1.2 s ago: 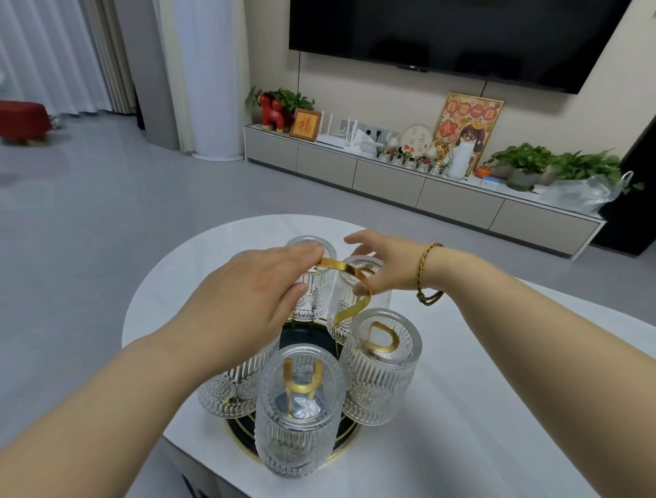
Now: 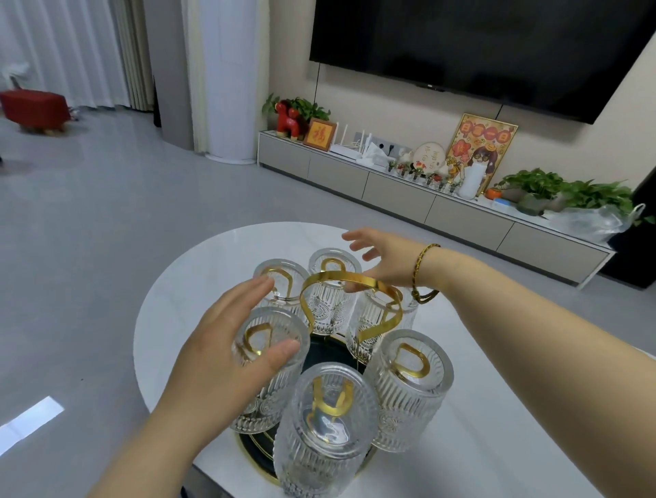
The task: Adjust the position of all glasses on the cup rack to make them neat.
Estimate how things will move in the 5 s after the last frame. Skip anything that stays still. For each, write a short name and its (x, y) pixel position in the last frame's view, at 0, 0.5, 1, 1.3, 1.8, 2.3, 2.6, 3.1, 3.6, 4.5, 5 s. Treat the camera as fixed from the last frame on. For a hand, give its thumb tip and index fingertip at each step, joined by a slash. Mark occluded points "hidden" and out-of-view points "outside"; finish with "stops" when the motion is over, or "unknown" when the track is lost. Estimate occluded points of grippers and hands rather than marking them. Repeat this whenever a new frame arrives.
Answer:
ribbed clear glass: (266, 370) (259, 363) (264, 370) (264, 370) (264, 370) (264, 370) (264, 370) (267, 368) (252, 366) stops
ribbed clear glass: (280, 287) (280, 287) (280, 287) (280, 287) (274, 289) (269, 293) stops
left hand: (317, 339)/(284, 279) (290, 397)/(259, 293) (236, 296)/(226, 265) (285, 298)/(294, 250) (284, 315)/(307, 241) (272, 315)/(295, 252) (222, 292)/(257, 235) (289, 403)/(275, 308) (269, 393)/(244, 305) outside/(246, 453) outside/(274, 452)
right hand: (336, 287)/(335, 236) (318, 291)/(310, 237) (322, 284)/(318, 229) (306, 245)/(303, 235) (296, 264)/(311, 285) (296, 265)/(311, 284) (296, 265)/(311, 284) (296, 263)/(310, 287) (298, 263)/(312, 286) (411, 331)/(429, 286) (383, 386)/(415, 320)

